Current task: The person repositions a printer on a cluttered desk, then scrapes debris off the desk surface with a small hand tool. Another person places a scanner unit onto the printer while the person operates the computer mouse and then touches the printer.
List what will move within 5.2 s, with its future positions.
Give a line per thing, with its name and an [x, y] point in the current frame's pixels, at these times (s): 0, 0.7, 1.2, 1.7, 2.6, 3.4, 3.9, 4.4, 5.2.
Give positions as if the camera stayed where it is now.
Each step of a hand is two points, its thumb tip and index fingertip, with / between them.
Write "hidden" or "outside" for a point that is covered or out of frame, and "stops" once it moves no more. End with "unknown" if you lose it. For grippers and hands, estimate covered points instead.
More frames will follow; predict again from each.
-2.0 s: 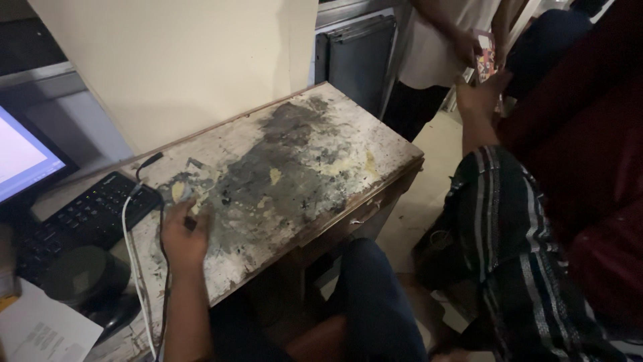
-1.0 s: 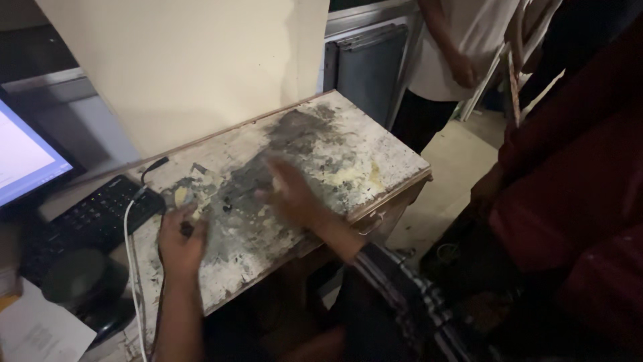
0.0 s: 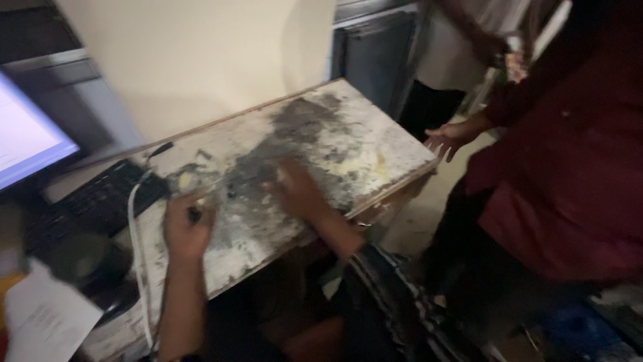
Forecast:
left hand: [210, 206]/[202, 194] [205, 203]/[193, 189] [212, 204]/[206, 197] [212, 196]/[206, 187] [189, 186]/[194, 182] [189, 189]/[202, 190] [189, 190]/[203, 192] stops
right hand: [266, 185]/[270, 163] [273, 168]/[253, 177] [273, 175]/[262, 175] [273, 175]/[263, 177] [252, 185]/[258, 184] [250, 189]/[255, 190] stops

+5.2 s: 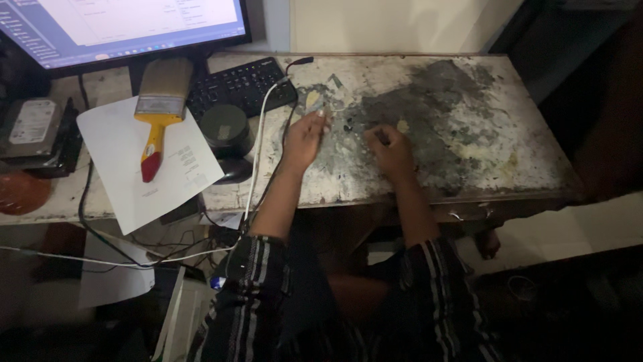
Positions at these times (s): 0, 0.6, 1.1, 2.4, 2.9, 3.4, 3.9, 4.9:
black printer: hidden hidden hidden hidden outside outside [427, 109] [418, 115]
left hand: [323, 112]/[331, 121] [323, 111]/[329, 119] [324, 113]/[326, 116] [335, 125]/[322, 102] [336, 130]/[317, 103] [332, 133]/[321, 110] [330, 135]/[321, 105] [317, 139]/[322, 116]
right hand: [368, 133]/[369, 137] [366, 132]/[367, 135] [366, 132]/[368, 135] [378, 138]/[379, 142] [558, 164]/[538, 161] [620, 167]/outside [498, 179]/[553, 146] [473, 195]/[535, 183]

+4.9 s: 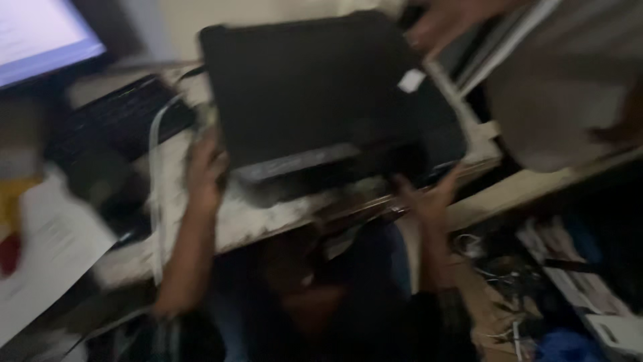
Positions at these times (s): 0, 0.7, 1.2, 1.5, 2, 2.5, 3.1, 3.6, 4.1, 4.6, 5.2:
black printer: [332, 106] [356, 109] stops
black power cable: [187, 76] [187, 76] [180, 106] [220, 101] [220, 121] [222, 135] [223, 138] [220, 132] [226, 134] hidden hidden
left hand: [227, 155]/[228, 127] [224, 137]/[230, 133] [205, 54]/[201, 60] [221, 45]/[211, 44] [229, 96]/[228, 93] [239, 82]/[235, 90] [229, 93]/[232, 87] [233, 74]/[236, 88] [227, 69]/[236, 78] [215, 80]/[221, 78] [224, 81]/[234, 73]
right hand: [403, 174]/[456, 150] [252, 152]/[264, 98] [252, 158]/[263, 118] [250, 158]/[261, 118] [252, 151]/[263, 115] [253, 150]/[266, 119] [252, 154]/[265, 120] [254, 156]/[266, 124] [253, 156]/[264, 127] [255, 162]/[268, 125] [291, 223]/[285, 150]

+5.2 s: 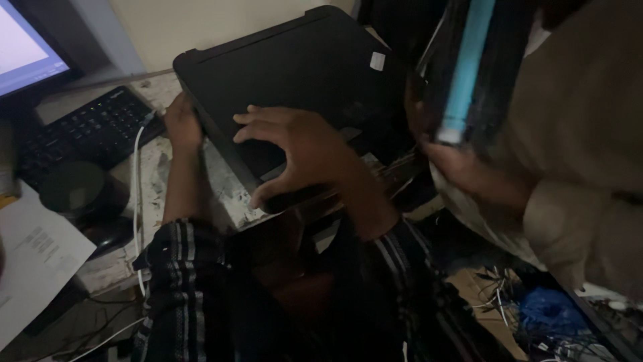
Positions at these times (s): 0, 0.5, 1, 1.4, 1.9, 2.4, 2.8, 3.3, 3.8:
white USB cable: [137, 206] [137, 206] [126, 237] [119, 247] [119, 231] [124, 221] [124, 235] stops
left hand: [188, 87]/[198, 79] [182, 108]/[169, 92] [146, 116]/[153, 100] [141, 113]/[157, 101] [151, 116]/[169, 108] [161, 119]/[175, 110] [154, 118]/[169, 114] [155, 115]/[172, 114] [160, 116]/[174, 114]
right hand: [263, 209]/[250, 142] [452, 141]/[420, 135] [310, 163]/[298, 136] [269, 167]/[260, 142] [389, 241]/[364, 230] [405, 218]/[377, 211] [439, 175]/[406, 177] [458, 152]/[421, 157] [436, 126]/[408, 116]

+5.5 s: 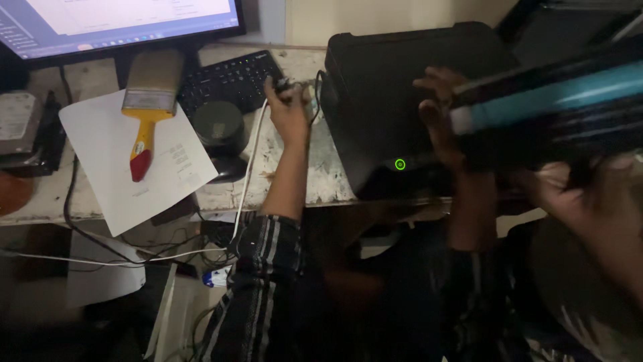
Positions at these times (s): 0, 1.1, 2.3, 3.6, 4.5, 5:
white USB cable: [247, 181] [246, 189] [200, 249] [178, 257] stops
left hand: [302, 83]/[274, 74] [334, 91]/[326, 79] [331, 93]/[326, 78] [329, 100]/[331, 93] [324, 94]/[330, 79] [328, 96]/[327, 82]
right hand: [440, 91]/[429, 73] [421, 100]/[422, 87] [402, 113]/[418, 91] [391, 119]/[411, 96] stops

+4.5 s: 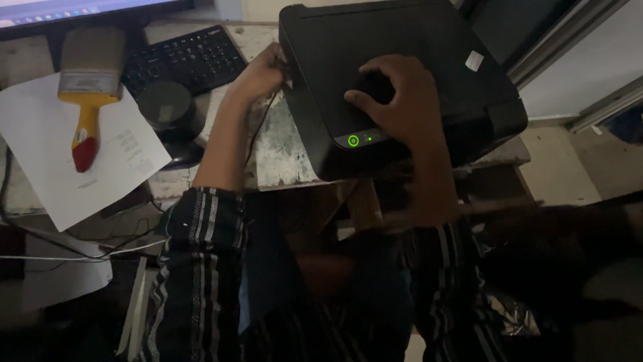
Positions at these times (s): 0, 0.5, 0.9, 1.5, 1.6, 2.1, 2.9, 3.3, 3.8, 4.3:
black printer: [399, 85] [399, 85] [399, 85] [399, 85] [399, 85] [399, 85] [382, 75] [383, 75] [380, 72] [352, 75]
white USB cable: [143, 247] [139, 249] [135, 252] [210, 175] stops
left hand: [286, 73]/[291, 57] [290, 75]/[289, 60] [290, 77]/[283, 60] [321, 189]/[325, 144] [297, 243]/[339, 196] [324, 305]/[358, 288] [303, 71]/[293, 94] [274, 69]/[271, 52] [270, 66]/[270, 55] [277, 68]/[273, 57]
right hand: [348, 97]/[367, 72] [349, 96]/[368, 71] [346, 100]/[367, 74] [382, 65]/[374, 71] [375, 62]/[368, 68] [432, 22]/[389, 37] outside/[455, 1] [435, 7]/[448, 14] [439, 8]/[451, 18] unknown

